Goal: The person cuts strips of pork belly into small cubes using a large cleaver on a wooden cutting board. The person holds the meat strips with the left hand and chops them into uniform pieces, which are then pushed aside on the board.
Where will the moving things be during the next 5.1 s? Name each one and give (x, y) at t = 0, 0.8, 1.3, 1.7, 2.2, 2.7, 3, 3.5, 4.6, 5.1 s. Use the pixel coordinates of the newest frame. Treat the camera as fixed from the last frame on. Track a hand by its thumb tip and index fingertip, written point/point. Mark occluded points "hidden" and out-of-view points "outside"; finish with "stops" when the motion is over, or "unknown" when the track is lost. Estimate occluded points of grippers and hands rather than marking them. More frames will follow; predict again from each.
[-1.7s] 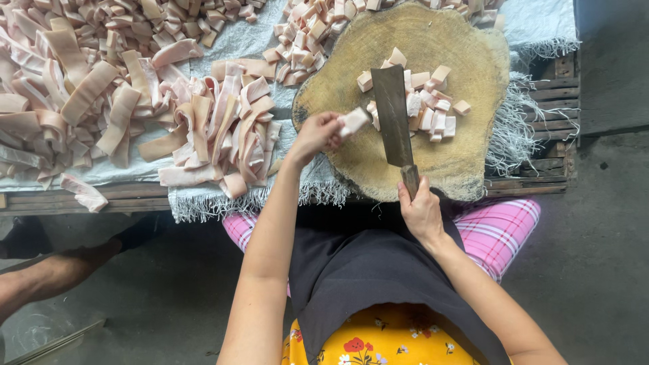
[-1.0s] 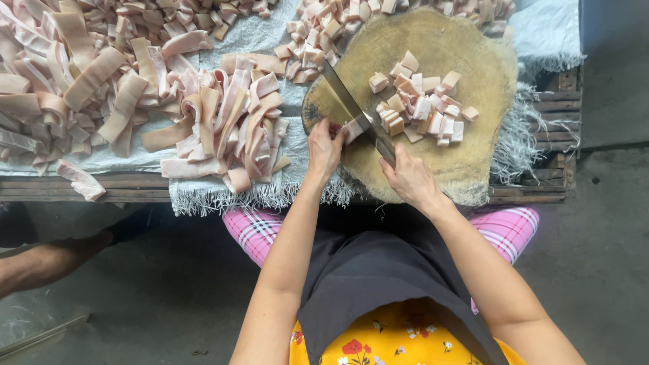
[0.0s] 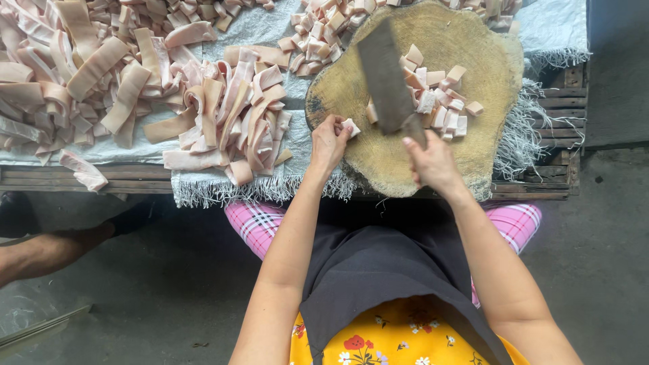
large steel cleaver: (386, 81) (364, 115) (409, 93) (410, 94) (422, 60) (386, 66) (357, 101) (372, 63) (404, 67) (362, 97)
pork belly strip: hidden hidden (240, 92) (355, 128) (345, 135) (339, 134) (340, 135) (345, 133) (342, 128) (340, 128)
left hand: (349, 128)/(342, 122) (251, 138)/(242, 134) (257, 103)/(256, 111) (331, 130)/(326, 128) (311, 148)/(310, 144) (312, 145)/(310, 142) (315, 144)/(313, 141) (324, 140)/(322, 137) (324, 134)/(323, 129) (326, 130)/(322, 126)
right hand: (405, 141)/(410, 135) (393, 166)/(406, 163) (422, 149)/(437, 144) (422, 152)/(434, 146) (420, 145)/(436, 134) (402, 141)/(414, 136) (382, 154)/(396, 146) (388, 147)/(400, 141) (415, 136)/(429, 135) (390, 156)/(400, 155)

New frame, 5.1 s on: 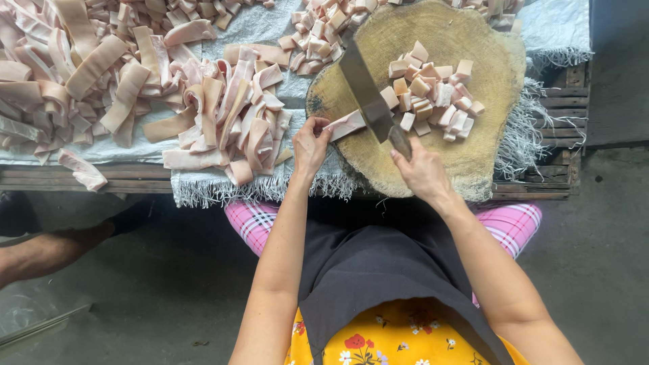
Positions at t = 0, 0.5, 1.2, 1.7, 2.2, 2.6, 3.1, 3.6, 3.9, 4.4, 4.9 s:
large steel cleaver: (366, 94) (355, 102) (350, 101) (336, 118) (401, 102) (397, 102) (402, 51) (398, 57) (363, 96) (352, 100) (359, 60)
pork belly strip: hidden (254, 140) (254, 140) (254, 140) (243, 135) (351, 111) (349, 119) stops
left hand: (329, 128)/(326, 124) (333, 125)/(332, 122) (339, 126)/(337, 124) (240, 141)/(239, 136) (247, 148)/(248, 146) (340, 116)/(341, 112) (327, 128)/(323, 123) (331, 127)/(328, 122) (331, 126)/(327, 124) (337, 122)/(334, 119) (339, 123)/(336, 120)
right hand: (393, 153)/(403, 152) (380, 158)/(394, 151) (376, 157)/(389, 152) (372, 178)/(382, 169) (421, 160)/(435, 158) (416, 164)/(431, 155) (404, 141)/(415, 134) (409, 138)/(420, 131) (385, 156)/(398, 150) stops

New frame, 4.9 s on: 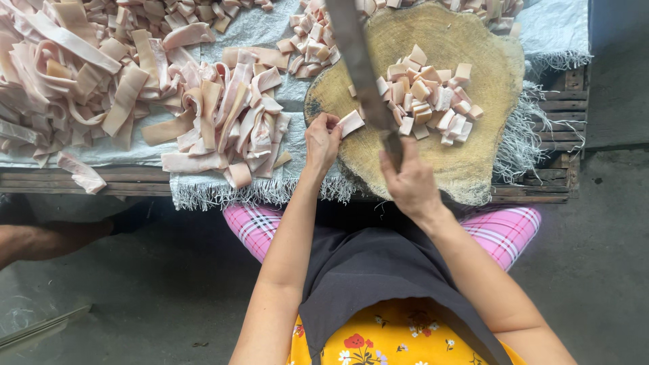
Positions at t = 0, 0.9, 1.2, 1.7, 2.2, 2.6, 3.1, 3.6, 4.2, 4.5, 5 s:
large steel cleaver: (358, 63) (350, 116) (394, 97) (400, 94) (400, 95) (398, 96) (400, 96) (403, 58) (401, 54) (358, 101) (350, 103)
thick pork belly strip: (239, 174) (236, 171) (234, 170) (355, 118) (356, 123) (356, 123) (359, 122) (350, 125) (344, 127) stops
left hand: (339, 125)/(336, 122) (244, 171)/(225, 168) (249, 172)/(223, 164) (321, 134)/(332, 123) (286, 166)/(288, 155) (298, 107)/(289, 74) (346, 137)/(330, 127) (326, 132)/(319, 128) (328, 130)/(322, 127) (329, 130)/(324, 127) (336, 127)/(330, 124)
right hand: (381, 158)/(393, 150) (382, 169)/(393, 162) (413, 155)/(428, 151) (415, 155)/(431, 151) (414, 157)/(431, 154) (414, 157)/(430, 154) (413, 160)/(427, 157) (415, 145)/(426, 141) (404, 141)/(416, 137) (382, 161)/(396, 155) (379, 159)/(393, 150)

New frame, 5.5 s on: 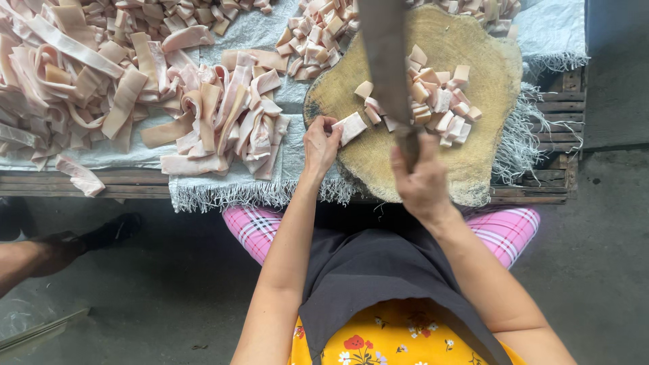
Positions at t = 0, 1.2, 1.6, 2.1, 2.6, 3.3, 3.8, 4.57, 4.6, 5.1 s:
large steel cleaver: (387, 63) (352, 97) (450, 70) (359, 114) (395, 101) (393, 101) (364, 66) (355, 101) (357, 102) (347, 109)
streaky pork belly strip: hidden hidden hidden (268, 115) (271, 120) (343, 128) stops
left hand: (338, 127)/(334, 125) (344, 129)/(339, 126) (355, 120)/(352, 109) (269, 134)/(254, 127) (260, 121)/(271, 120) (328, 127)/(323, 135) (327, 128)/(322, 129) (329, 129)/(323, 128) stops
right hand: (392, 152)/(405, 145) (382, 148)/(386, 148) (447, 145)/(449, 152) (389, 171)/(399, 171) (415, 159)/(433, 149) (410, 159)/(425, 154) (384, 150)/(397, 140) (383, 161)/(395, 157) (384, 161)/(396, 158) (375, 165)/(389, 158)

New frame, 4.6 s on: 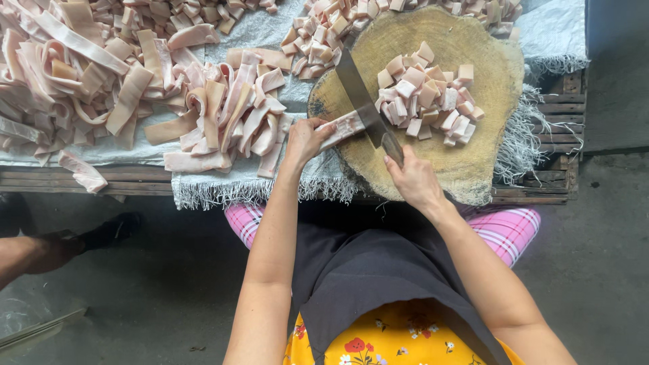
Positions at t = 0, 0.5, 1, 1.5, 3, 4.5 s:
large steel cleaver: (361, 99) (351, 106) (406, 59) (407, 55) (357, 80) (400, 101)
left hand: (333, 127)/(326, 126) (337, 127)/(327, 128) (343, 115)/(329, 127) (339, 125)/(332, 119) (336, 125)/(332, 119) (256, 130)/(255, 116)
right hand: (387, 158)/(399, 156) (379, 162)/(393, 155) (402, 147)/(412, 141) (416, 141)/(425, 137) (376, 161)/(391, 153) (423, 157)/(438, 153)

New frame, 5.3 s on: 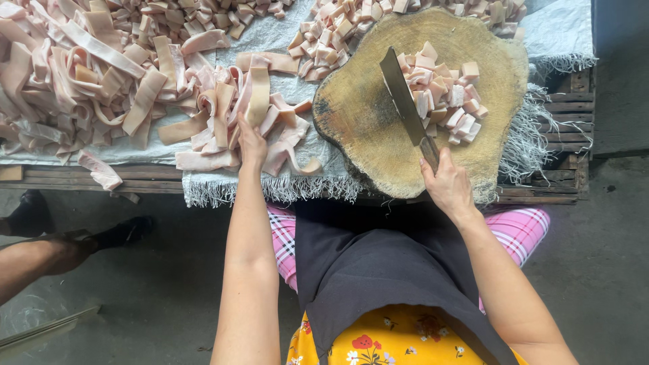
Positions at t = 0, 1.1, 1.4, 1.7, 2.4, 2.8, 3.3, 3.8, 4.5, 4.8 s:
large steel cleaver: (403, 99) (404, 98) (405, 98) (398, 97) (371, 87) (368, 69) (390, 55) (386, 55) (354, 71) (370, 91)
long pork belly strip: hidden (355, 129) (364, 117) (346, 123) (338, 127) (342, 126) (339, 129) (338, 130) (343, 129) (338, 132)
tan-skinned pork strip: (258, 96) (265, 166) stops
left hand: (256, 122)/(236, 105) (322, 136)/(322, 130) (338, 114)/(333, 115) (316, 139)/(313, 133) (311, 139)/(310, 133) (318, 136)/(316, 130) (322, 136)/(321, 130) (324, 135)/(323, 129) (334, 133)/(331, 126) (335, 131)/(333, 124)
right hand: (422, 160)/(438, 155) (425, 157)/(440, 150) (426, 156)/(441, 153) (419, 151)/(434, 141) (396, 144)/(408, 141) (387, 143)/(404, 130) (398, 135)/(408, 131) (398, 136)/(409, 132) (379, 151)/(390, 147) (398, 151)/(409, 150)

